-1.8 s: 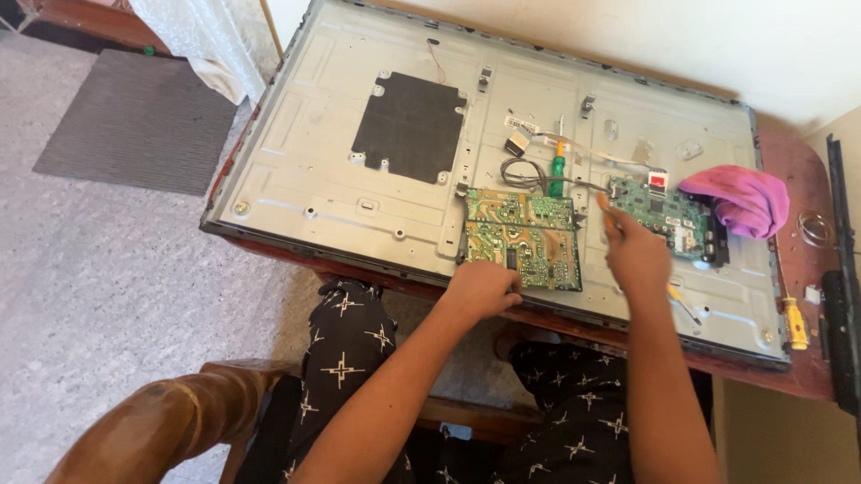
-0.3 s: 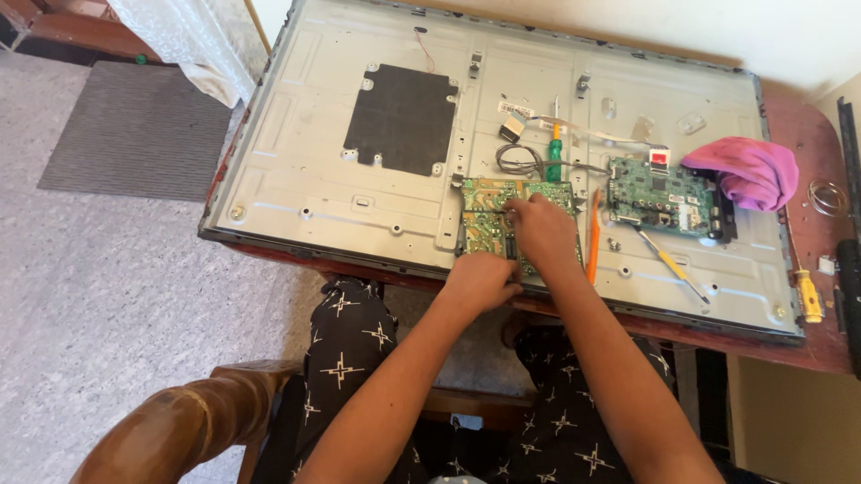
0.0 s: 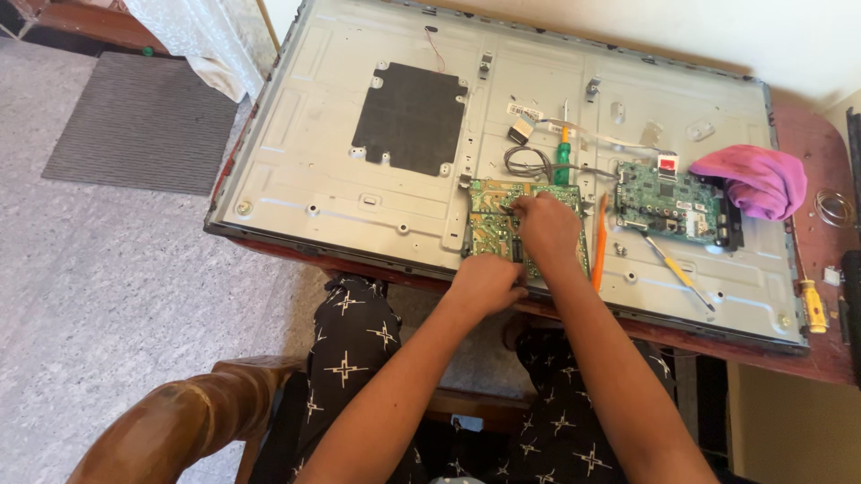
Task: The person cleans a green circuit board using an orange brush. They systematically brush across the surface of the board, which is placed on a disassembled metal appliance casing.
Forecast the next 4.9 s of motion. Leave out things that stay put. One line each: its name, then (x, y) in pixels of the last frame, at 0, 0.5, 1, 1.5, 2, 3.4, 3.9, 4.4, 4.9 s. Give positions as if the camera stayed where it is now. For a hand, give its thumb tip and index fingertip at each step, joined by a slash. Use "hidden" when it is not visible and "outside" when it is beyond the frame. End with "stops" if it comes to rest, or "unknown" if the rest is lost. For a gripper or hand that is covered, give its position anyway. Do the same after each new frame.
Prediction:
right hand: (518, 210)/(515, 208) (521, 209)/(515, 205) (521, 207)/(516, 206) (519, 201)/(515, 200) (526, 213)/(519, 210) (566, 207)/(562, 196) (545, 205)/(539, 203) stops

